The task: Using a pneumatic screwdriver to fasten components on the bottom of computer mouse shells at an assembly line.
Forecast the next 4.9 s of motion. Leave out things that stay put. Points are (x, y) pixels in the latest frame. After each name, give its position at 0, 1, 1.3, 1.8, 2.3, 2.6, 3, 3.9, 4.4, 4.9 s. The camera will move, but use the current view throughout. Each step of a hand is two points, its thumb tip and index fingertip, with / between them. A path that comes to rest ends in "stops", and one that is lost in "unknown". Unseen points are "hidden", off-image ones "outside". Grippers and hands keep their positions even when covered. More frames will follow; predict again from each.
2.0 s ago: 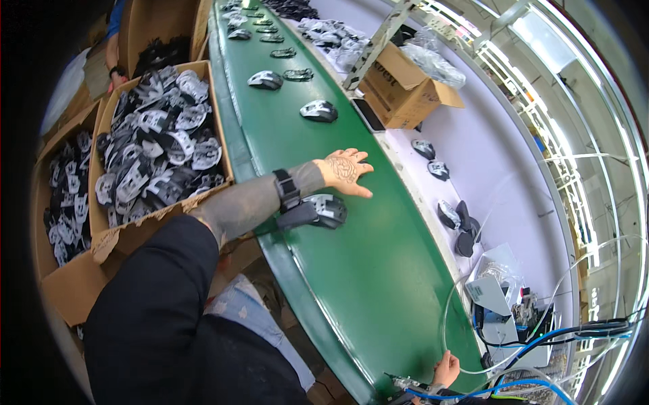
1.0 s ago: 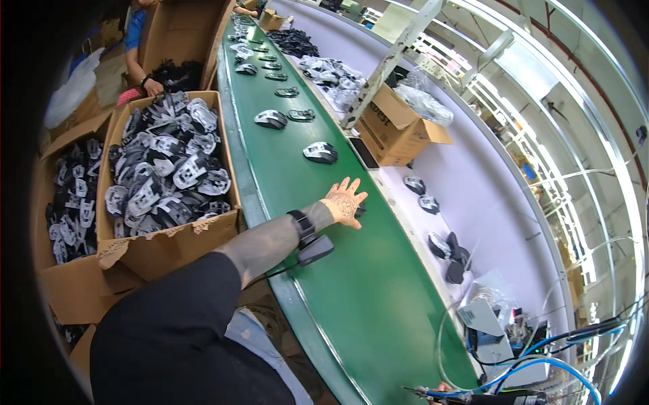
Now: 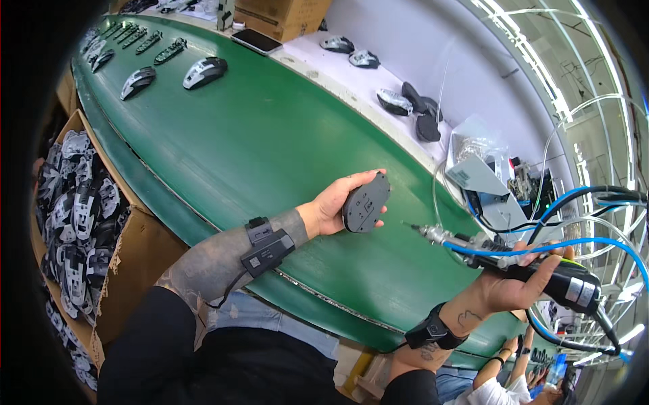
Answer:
pneumatic screwdriver with blue hose: (527, 269) (509, 261) (509, 261) (512, 264) (512, 266) (512, 264) (513, 267) (517, 273) (522, 270) (516, 266)
black and silver mouse: (366, 202) (372, 218) (373, 218) (370, 217) (374, 227) (374, 228) (375, 228) (338, 185) (338, 185) (361, 207)
left hand: (372, 173)/(385, 176) (383, 191)/(397, 194) (385, 191)/(398, 195) (382, 190)/(394, 194) (384, 198)/(396, 206) (385, 201)/(397, 207) (386, 200)/(400, 208) (382, 230)/(386, 219) (382, 235)/(392, 206) (372, 187)/(375, 180)
right hand: (559, 259)/(568, 244) (555, 257)/(564, 245) (558, 258)/(565, 246) (558, 255)/(563, 246) (558, 261)/(565, 250) (558, 260)/(565, 247) (556, 262)/(565, 247) (552, 272)/(550, 254) (548, 265)/(556, 245) (552, 250)/(562, 238)

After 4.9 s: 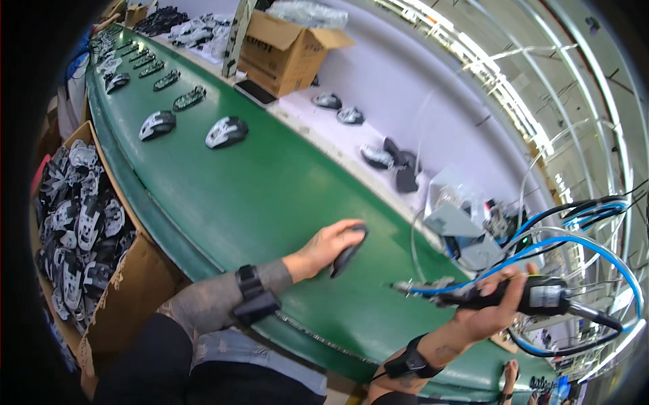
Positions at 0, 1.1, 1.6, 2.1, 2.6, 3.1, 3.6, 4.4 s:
pneumatic screwdriver with blue hose: (487, 294) (484, 303) (454, 305) (449, 298) (448, 310) (450, 311) (484, 310) (497, 300)
black and silver mouse: (348, 250) (355, 263) (335, 236) (334, 238) (339, 248) (350, 258) (383, 291) (383, 291)
black and silver mouse: (226, 132) (226, 132) (226, 132) (226, 132) (226, 132) (226, 132) (226, 132) (362, 258)
left hand: (358, 234)/(361, 228) (367, 242)/(375, 239) (345, 210)/(361, 207) (345, 213)/(357, 210) (354, 225)/(366, 224) (372, 242)/(379, 236) (266, 146)/(258, 123) (365, 242)/(370, 230)
right hand: (519, 275)/(530, 264) (539, 301)/(539, 284) (527, 309)/(533, 283) (523, 299)/(531, 272) (526, 322)/(531, 298) (516, 316)/(523, 289) (520, 281)/(514, 277) (537, 298)/(542, 278)

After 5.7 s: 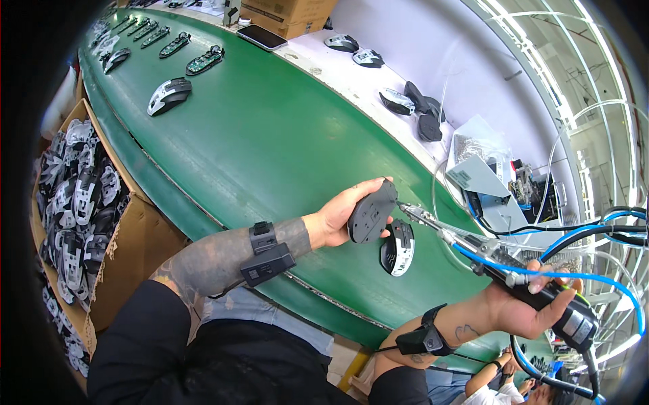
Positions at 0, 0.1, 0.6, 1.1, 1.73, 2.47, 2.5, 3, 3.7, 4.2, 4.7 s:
pneumatic screwdriver with blue hose: (512, 278) (514, 276) (517, 281) (501, 283) (490, 268) (491, 270) (487, 273) (486, 274) (523, 248) (533, 254) (546, 251)
black and silver mouse: (372, 212) (375, 217) (379, 227) (358, 187) (352, 183) (344, 180) (344, 180) (358, 195) (475, 305) hidden hidden
black and silver mouse top shell: (169, 96) (169, 96) (169, 96) (169, 96) (169, 96) (169, 96) (169, 96) (169, 96) (169, 96) (169, 96) (228, 69)
left hand: (377, 180)/(389, 184) (379, 186)/(396, 188) (388, 196)/(404, 197) (365, 156)/(372, 155) (365, 154)/(382, 149) (363, 155)/(367, 152) (360, 153)/(361, 152) (368, 168)/(381, 166) (373, 173)/(388, 179) (293, 173)/(292, 142) (237, 84)/(229, 59)
right hand: (572, 296)/(576, 276) (566, 283)/(570, 266) (569, 288)/(573, 271) (573, 309)/(582, 282) (558, 283)/(568, 251) (563, 287)/(575, 254) (566, 296)/(578, 260) (553, 296)/(567, 263) (523, 226)/(536, 212) (540, 234)/(540, 222) (543, 231)/(553, 217)

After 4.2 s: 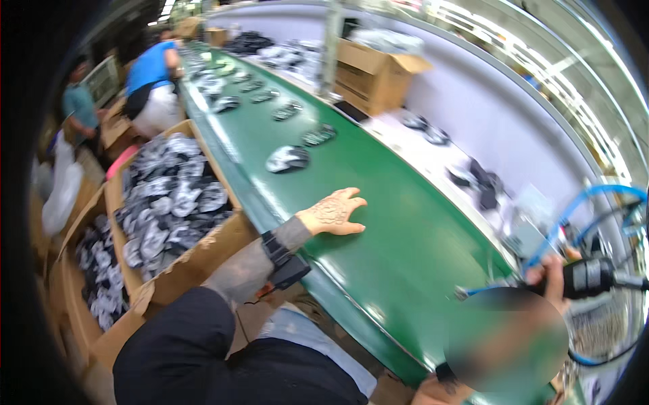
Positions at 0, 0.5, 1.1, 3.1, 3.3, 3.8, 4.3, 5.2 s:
pneumatic screwdriver with blue hose: (553, 281) (565, 276) (540, 280) (531, 299) (499, 284) (541, 301) (537, 303) (464, 273)
black and silver mouse top shell: (287, 159) (308, 135) (316, 133) (431, 269) (420, 257) (427, 263) (427, 266) (394, 250)
black mouse base with circuit board: (319, 135) (319, 135) (317, 134) (436, 272) (424, 258) (429, 266) (430, 269) hidden
left hand: (358, 227)/(359, 201) (315, 149)/(308, 127) (328, 143)/(318, 129) (446, 253)/(458, 249) (436, 239)/(439, 238) (438, 251)/(451, 252) (442, 254)/(456, 253) (446, 281)/(442, 276)
right hand: (556, 260)/(558, 251) (559, 257)/(570, 244) (559, 258)/(569, 242) (580, 294)/(578, 283) (587, 297)/(584, 289) (587, 296)/(590, 283) (580, 296)/(588, 289) (571, 277)/(576, 269)

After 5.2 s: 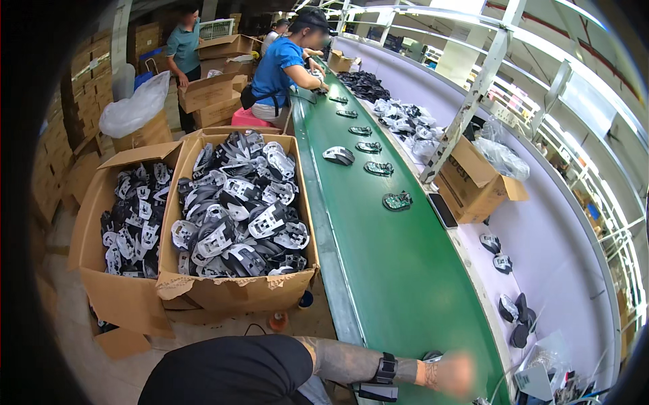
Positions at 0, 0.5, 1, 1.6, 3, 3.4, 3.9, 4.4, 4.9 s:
pneumatic screwdriver with blue hose: (487, 402) outside outside outside outside outside outside outside outside
black and silver mouse top shell: (438, 361) (439, 365) (454, 371) (458, 387) (465, 359) (466, 359) (461, 356) (463, 369) (456, 353)
black mouse base with circuit board: hidden hidden hidden (458, 389) (466, 361) (467, 361) (462, 358) (463, 371) (456, 357)
left hand: (460, 400)/(459, 394) (455, 404)/(452, 390) (454, 382)/(464, 368) (473, 376)/(479, 380) (472, 357)/(483, 342) (473, 358)/(484, 342) (471, 351)/(475, 341) (473, 362)/(481, 355) (455, 371)/(468, 355)

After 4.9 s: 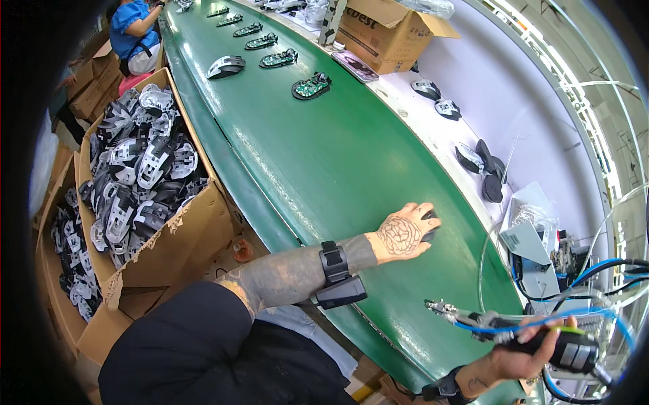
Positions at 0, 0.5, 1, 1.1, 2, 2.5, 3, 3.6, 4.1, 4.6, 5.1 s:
pneumatic screwdriver with blue hose: (522, 334) (493, 334) (493, 354) (492, 357) hidden hidden hidden hidden hidden hidden (476, 349)
black and silver mouse top shell: (422, 225) (429, 243) stops
black mouse base with circuit board: (424, 229) (430, 247) stops
black and silver mouse top shell: hidden hidden (142, 144) (175, 95) (328, 87) (328, 93) (328, 117) stops
black and silver mouse top shell: (225, 67) (225, 67) (225, 67) (225, 67) (225, 67) (225, 67) (225, 67) (225, 67) (254, 59) (298, 63) (282, 94)
left hand: (429, 246)/(438, 223) (375, 221)/(383, 189) (159, 154)/(151, 123) (184, 111)/(175, 79) (328, 97)/(322, 72) (327, 105)/(326, 84) (354, 107)/(333, 99) (356, 90)/(338, 83) (263, 74)/(257, 54) (301, 76)/(299, 59) (319, 76)/(304, 66)
right hand: (558, 335)/(571, 316) (533, 356)/(545, 339) (514, 370)/(525, 350) (512, 378)/(520, 354) (507, 378)/(519, 356) (507, 377)/(519, 354) unknown

